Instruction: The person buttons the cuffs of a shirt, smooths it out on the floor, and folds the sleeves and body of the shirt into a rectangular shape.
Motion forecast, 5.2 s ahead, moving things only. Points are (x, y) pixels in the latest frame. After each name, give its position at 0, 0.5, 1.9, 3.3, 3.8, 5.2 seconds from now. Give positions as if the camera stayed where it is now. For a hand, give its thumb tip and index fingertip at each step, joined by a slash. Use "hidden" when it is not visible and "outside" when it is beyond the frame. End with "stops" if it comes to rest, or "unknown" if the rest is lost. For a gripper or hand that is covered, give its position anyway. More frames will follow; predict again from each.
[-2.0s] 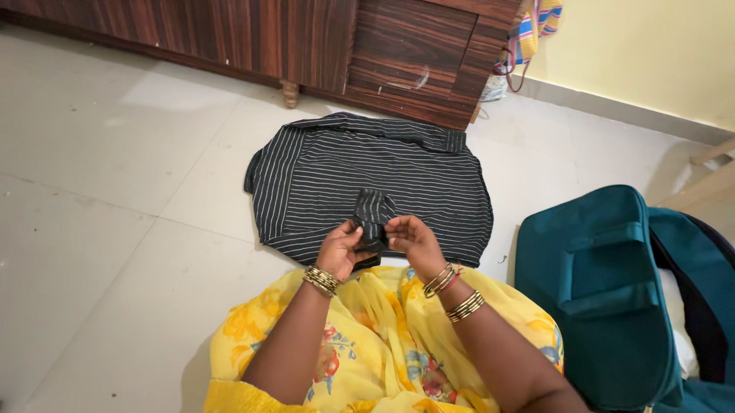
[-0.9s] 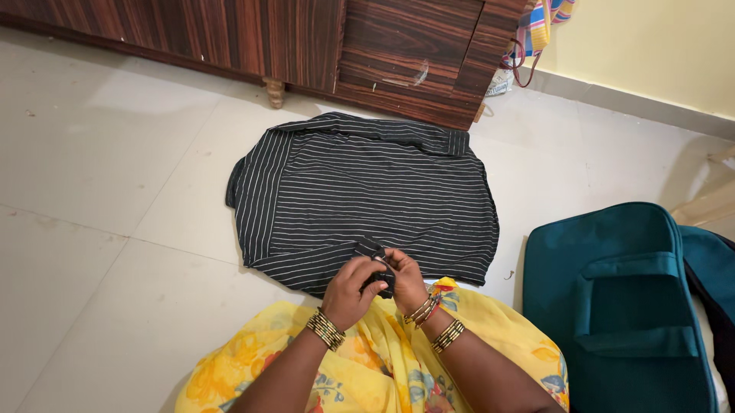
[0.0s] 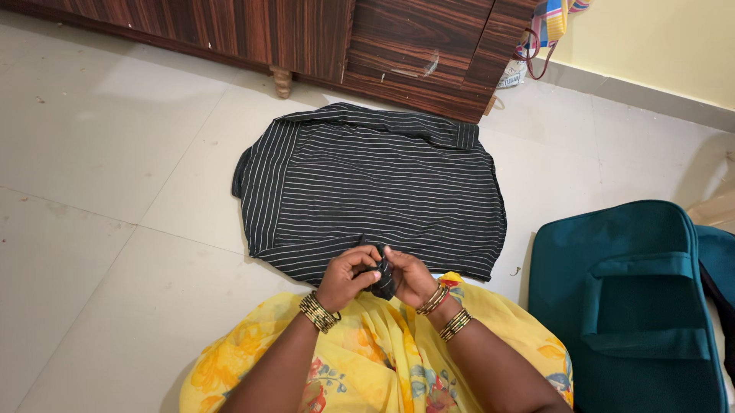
left hand: (377, 276)/(375, 270) (380, 296)/(379, 289) (341, 251)/(337, 247) (369, 266)/(368, 263) (369, 265)/(368, 266) (362, 266)/(366, 256)
right hand: (387, 246)/(378, 252) (384, 262)/(380, 264) (397, 244)/(398, 247) (384, 262)/(378, 258) (391, 258)/(380, 256) (395, 256)/(401, 234)

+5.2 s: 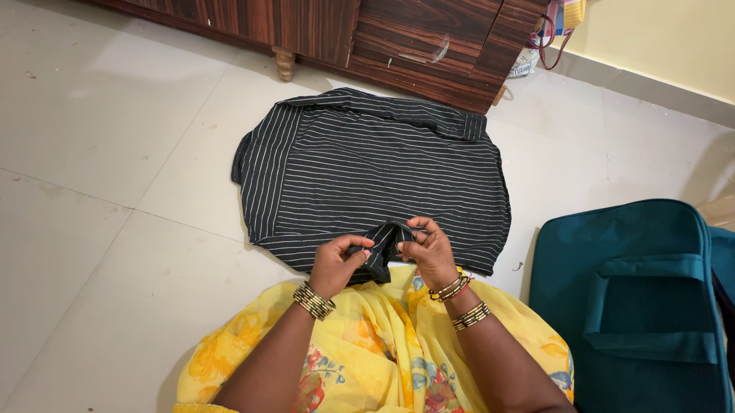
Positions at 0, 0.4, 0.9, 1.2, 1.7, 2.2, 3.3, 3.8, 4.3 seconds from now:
right hand: (402, 245)/(408, 223) (385, 256)/(397, 230) (389, 253)/(396, 231) (388, 254)/(396, 233) (395, 247)/(396, 233) (380, 264)/(385, 240) (387, 256)/(393, 234) stops

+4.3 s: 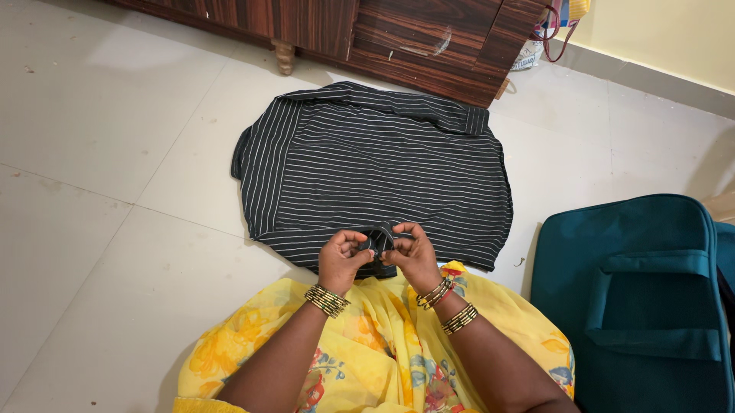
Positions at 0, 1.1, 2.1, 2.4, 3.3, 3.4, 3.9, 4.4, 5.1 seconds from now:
black pinstriped shirt: (373, 174) (374, 174) (374, 175) (374, 174) (374, 173) (374, 175) (375, 174) (376, 174) (359, 184)
left hand: (372, 251)/(366, 239) (371, 254)/(367, 242) (381, 255)/(372, 262) (373, 250)/(374, 260) (369, 249)/(370, 256) (369, 249)/(370, 256) (372, 252)/(369, 253) (375, 252)/(373, 260) (308, 204)/(292, 206)
right hand: (386, 252)/(394, 230) (384, 255)/(391, 231) (378, 264)/(387, 240) (377, 261)/(391, 236) (376, 259)/(393, 238) (378, 259)/(395, 235) (380, 259)/(395, 234) (386, 251)/(390, 234) (379, 291)/(366, 264)

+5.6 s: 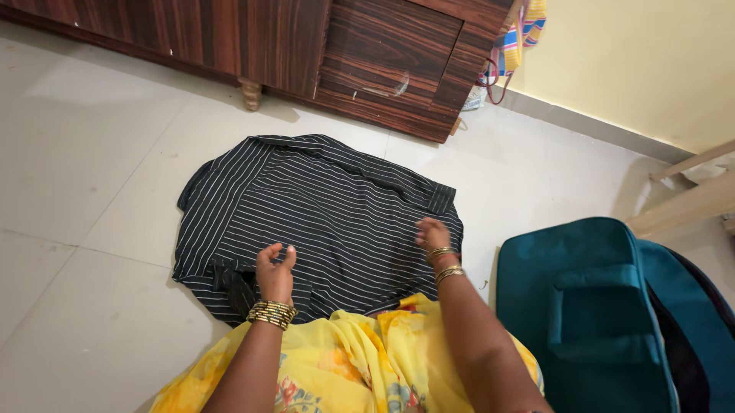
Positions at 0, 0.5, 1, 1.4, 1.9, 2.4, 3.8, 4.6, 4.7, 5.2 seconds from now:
black pinstriped shirt: (322, 232) (322, 228) (313, 238) (336, 265) (345, 254) (336, 245) (333, 236) stops
left hand: (294, 247)/(281, 245) (308, 253)/(301, 249) (358, 280)/(358, 270) (350, 308)/(370, 301) (357, 312)/(372, 308) (353, 314)/(337, 313) (356, 317)/(356, 317) (337, 304)/(333, 303) (341, 304)/(337, 302) (349, 303)/(343, 298)
right hand: (422, 223)/(422, 218) (438, 201)/(442, 203) (352, 303)/(349, 276) (391, 315)/(388, 305) (386, 308)/(386, 306) (382, 301)/(383, 299) (369, 318)/(371, 311) (379, 313)/(376, 298) (379, 311)/(377, 300) (384, 308)/(389, 295)

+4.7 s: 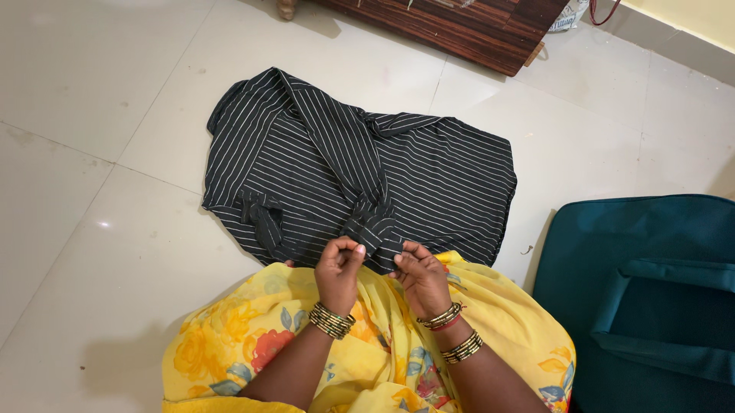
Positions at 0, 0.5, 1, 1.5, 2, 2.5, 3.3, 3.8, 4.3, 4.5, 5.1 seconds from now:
left hand: (362, 247)/(357, 245) (369, 250)/(363, 244) (376, 255)/(372, 249) (371, 254)/(373, 249) (374, 254)/(373, 249) (376, 252)/(372, 251) (378, 255)/(380, 255) (381, 256)/(381, 259) (379, 253)/(371, 254) (384, 259)/(378, 257) (383, 256)/(384, 259)
right hand: (402, 257)/(401, 245) (407, 254)/(415, 241) (396, 260)/(405, 237) (393, 260)/(398, 240) (390, 265)/(400, 240) (396, 259)/(418, 236) (401, 261)/(404, 235) (401, 265)/(397, 236) (406, 252)/(431, 231) (409, 251)/(436, 233) (398, 258)/(412, 234)

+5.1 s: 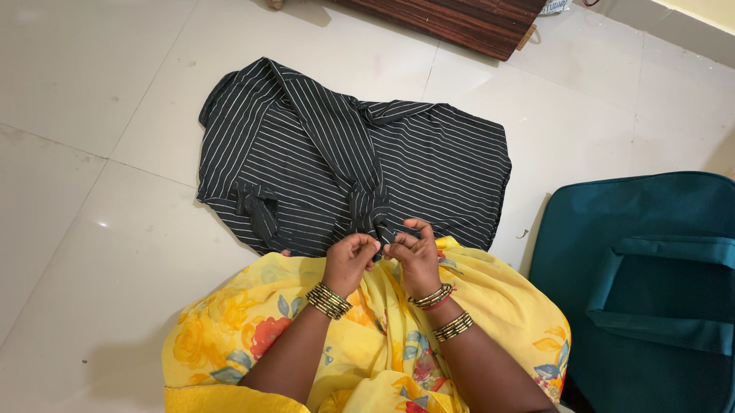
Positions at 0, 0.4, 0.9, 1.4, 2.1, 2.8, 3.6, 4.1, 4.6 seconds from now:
left hand: (377, 244)/(378, 248) (376, 245)/(378, 250) (374, 244)/(376, 248) (372, 243)/(377, 245) (378, 246)/(380, 248) (369, 241)/(372, 251) (374, 241)/(373, 245) (358, 231)/(359, 229) (362, 232)/(354, 222)

